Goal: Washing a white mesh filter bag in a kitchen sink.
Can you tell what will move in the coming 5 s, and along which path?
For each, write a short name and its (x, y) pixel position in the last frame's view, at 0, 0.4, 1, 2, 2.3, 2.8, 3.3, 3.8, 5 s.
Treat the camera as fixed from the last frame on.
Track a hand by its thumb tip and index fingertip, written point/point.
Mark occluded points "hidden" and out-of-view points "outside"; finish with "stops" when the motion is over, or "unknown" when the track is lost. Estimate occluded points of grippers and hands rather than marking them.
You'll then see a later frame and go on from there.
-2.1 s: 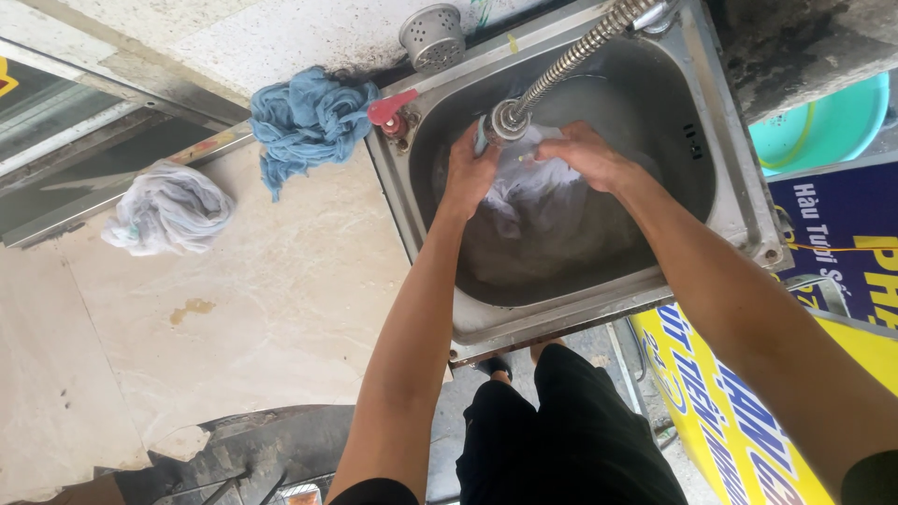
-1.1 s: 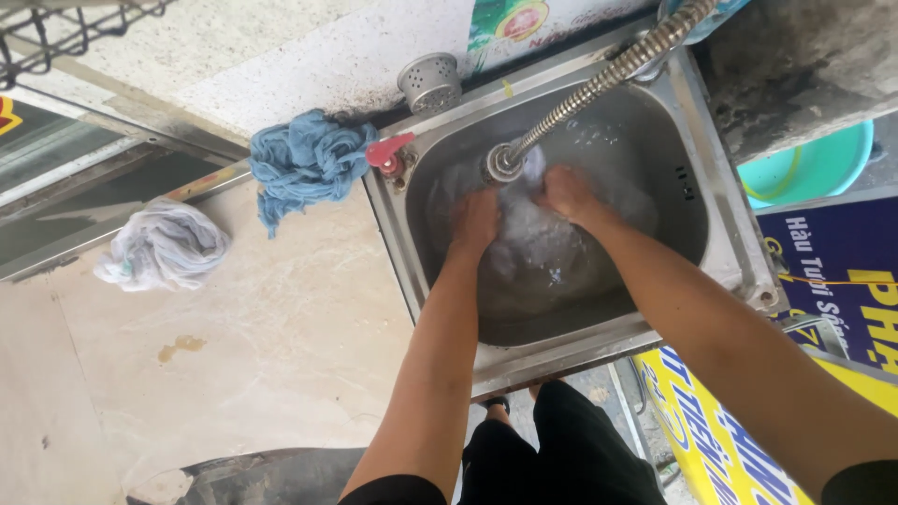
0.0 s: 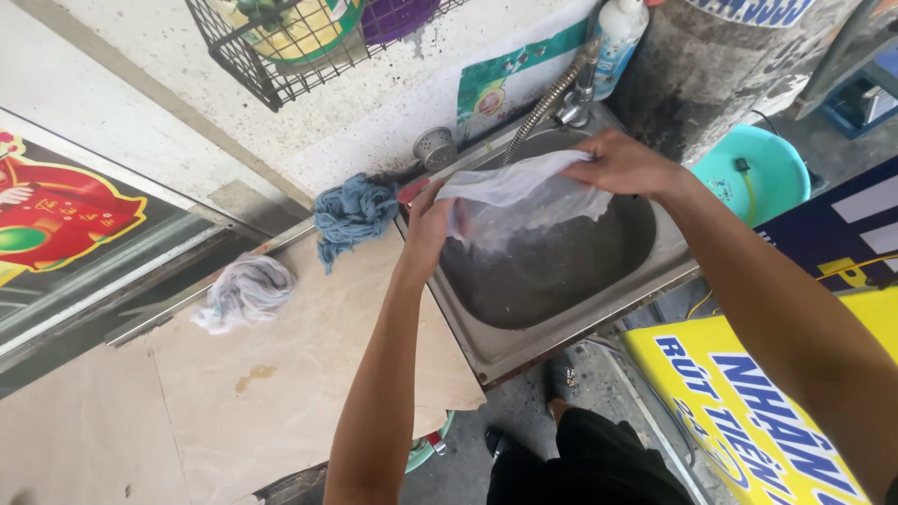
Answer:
white mesh filter bag: (519, 199) (522, 210) (512, 205) (509, 222) (505, 219) (502, 219) (495, 215) (487, 215) (478, 212)
left hand: (456, 195)/(468, 188) (469, 205)/(476, 195) (461, 180)/(465, 168) (485, 182)/(489, 185) (484, 176)/(488, 185) (482, 173)/(484, 185) (477, 166)/(477, 185) (459, 154)/(462, 166) (462, 150)/(465, 149)
right hand: (566, 177)/(556, 170) (566, 179)/(556, 171) (545, 191)/(544, 184) (514, 199)/(505, 194) (508, 193)/(498, 194) (506, 189)/(502, 189) (501, 195)/(500, 194) (496, 225)/(503, 219) (479, 202)/(472, 188)

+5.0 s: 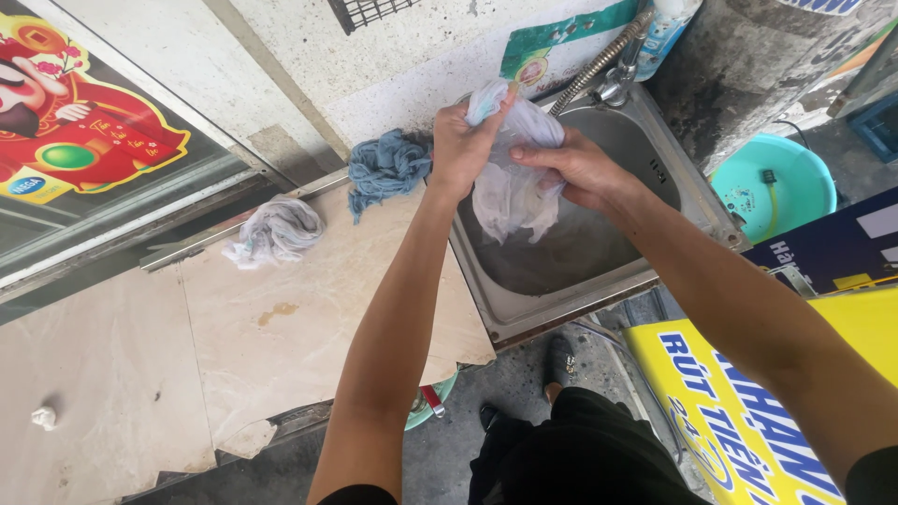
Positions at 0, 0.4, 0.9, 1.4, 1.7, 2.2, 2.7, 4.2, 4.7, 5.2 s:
white mesh filter bag: (514, 166) (532, 184) (537, 182) (532, 181) (528, 185) (542, 196) (538, 190) (525, 185) (528, 171) (538, 178)
left hand: (508, 99)/(509, 101) (510, 128)/(517, 145) (506, 132)/(519, 148) (495, 120)/(511, 138) (493, 114)/(508, 133) (514, 182)/(504, 179) (492, 155)/(488, 165) (488, 170)/(483, 160) (489, 143)/(492, 129) (494, 144)/(501, 141)
right hand: (517, 154)/(510, 143) (558, 152)/(556, 164) (562, 168)/(552, 162) (564, 154)/(559, 166) (552, 175)/(541, 180) (578, 187)/(573, 184) (578, 191)/(575, 188) (565, 167)/(558, 170) (569, 146)/(558, 147) (578, 160)/(568, 158)

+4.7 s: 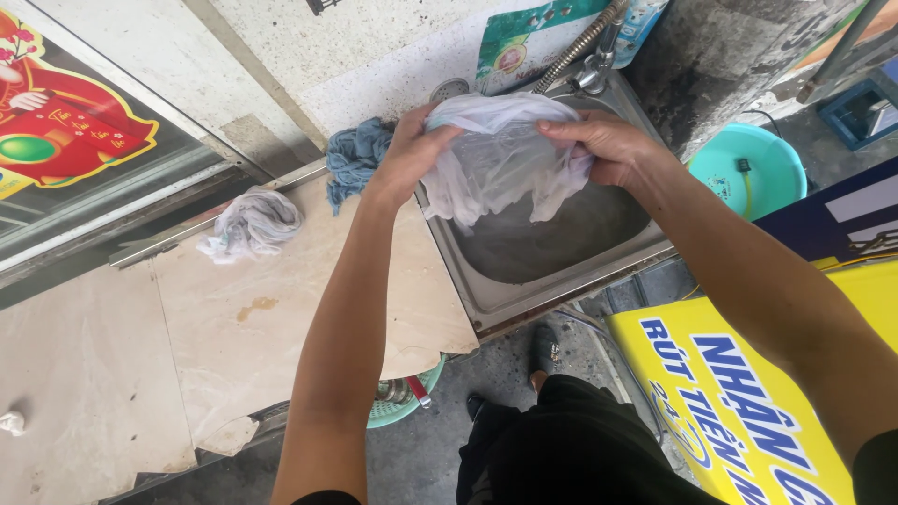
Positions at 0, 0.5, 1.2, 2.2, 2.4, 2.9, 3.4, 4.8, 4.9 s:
white mesh filter bag: (502, 154) (513, 161) (509, 162) (540, 166) (561, 189) (521, 230) (519, 208) (566, 131) (570, 126)
left hand: (462, 126)/(465, 112) (467, 127)/(474, 124) (459, 125)/(465, 126) (493, 152)/(491, 148) (512, 180)/(510, 182) (493, 204)/(481, 196) (495, 212)/(487, 195) (473, 58)/(481, 23) (466, 57)/(473, 29)
right hand: (543, 127)/(532, 129) (552, 141)/(542, 140) (551, 128)/(541, 142) (597, 109)/(589, 109) (595, 134)/(595, 135) (530, 192)/(536, 189) (539, 201)/(538, 196) (682, 45)/(674, 37) (680, 51)/(673, 42)

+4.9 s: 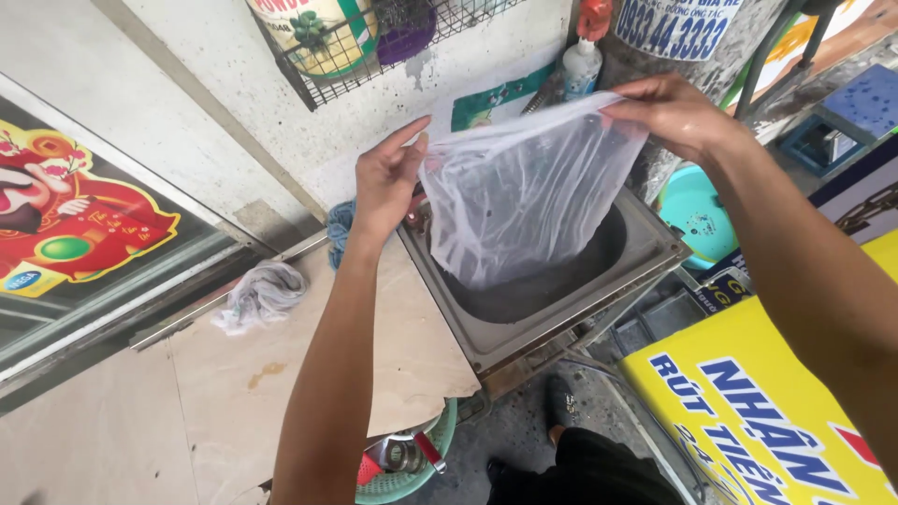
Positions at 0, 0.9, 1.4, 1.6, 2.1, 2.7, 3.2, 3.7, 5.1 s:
white mesh filter bag: (525, 189) (521, 179) (561, 181) (565, 184) (547, 185) (529, 186) (519, 197) (507, 202) (492, 213)
left hand: (431, 147)/(435, 127) (456, 160)/(460, 174) (508, 176)/(504, 144) (539, 171)/(539, 143) (485, 180)/(484, 190) (440, 151)/(454, 164) (469, 175)/(473, 181) (462, 159)/(466, 152) (452, 158)/(459, 161)
right hand: (600, 123)/(596, 117) (591, 94)/(581, 101) (567, 123)/(555, 110) (566, 129)/(550, 117) (611, 83)/(600, 78) (578, 125)/(569, 129) (558, 139)/(547, 146) (507, 178)/(497, 169) (507, 222)/(499, 209)

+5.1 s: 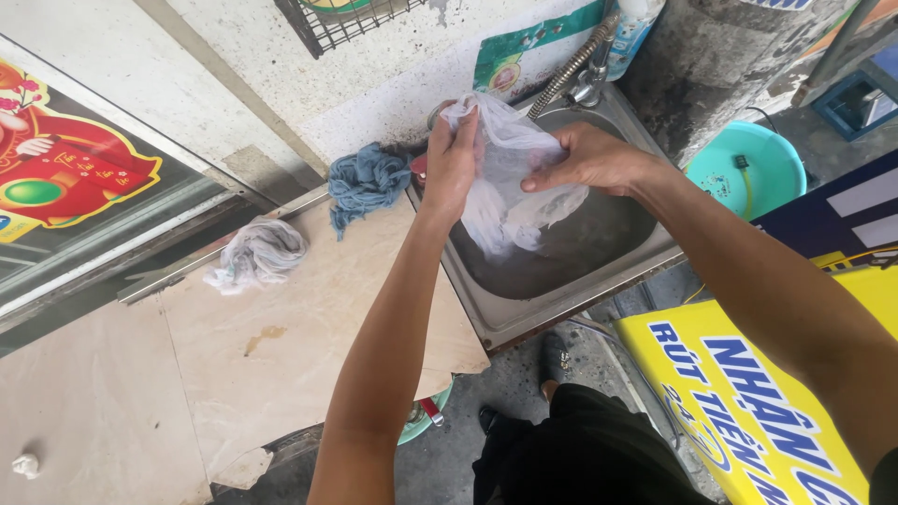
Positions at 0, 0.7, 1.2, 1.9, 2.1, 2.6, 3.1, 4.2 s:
white mesh filter bag: (512, 175) (524, 216) (516, 238) (558, 87) (566, 128) (536, 131) (536, 139) (550, 119)
left hand: (472, 106)/(479, 109) (487, 203)/(484, 207) (486, 219)/(476, 209) (465, 41)/(477, 22) (454, 91)/(463, 83) (433, 63)/(452, 75) (430, 78)/(449, 97) (397, 108)/(391, 113)
right hand: (529, 188)/(520, 171) (532, 177)/(542, 189) (524, 203)/(526, 200) outside (628, 45)/(616, 41) (621, 67)/(612, 72) (637, 56)/(618, 57) outside

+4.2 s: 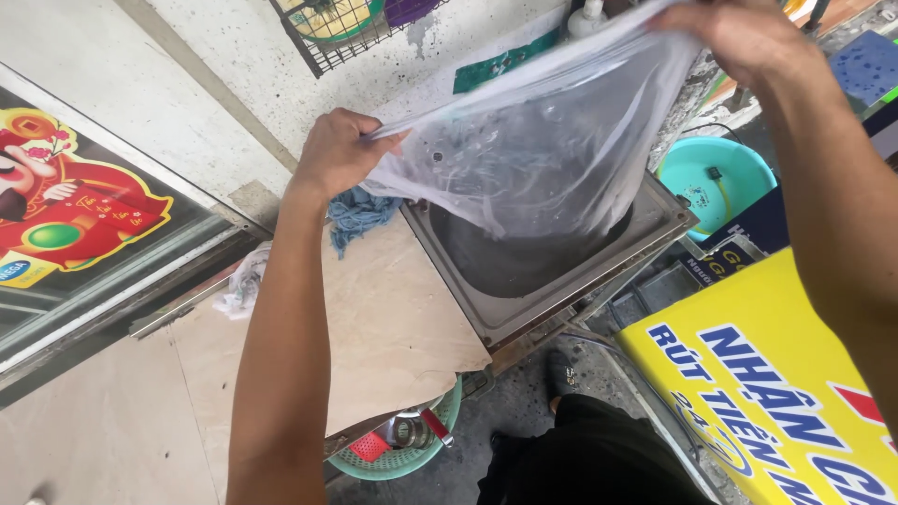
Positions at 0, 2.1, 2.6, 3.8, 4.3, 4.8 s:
white mesh filter bag: (540, 140) (568, 143) (539, 153) (550, 160) (548, 166) (543, 164)
left hand: (401, 141)/(396, 146) (469, 210)/(456, 182) (436, 144)/(439, 134) (514, 203)/(504, 194) (507, 208)/(505, 201) (499, 191)/(493, 192)
right hand: (652, 28)/(648, 15) (756, 30)/(753, 8) (669, 94)/(657, 52) unknown

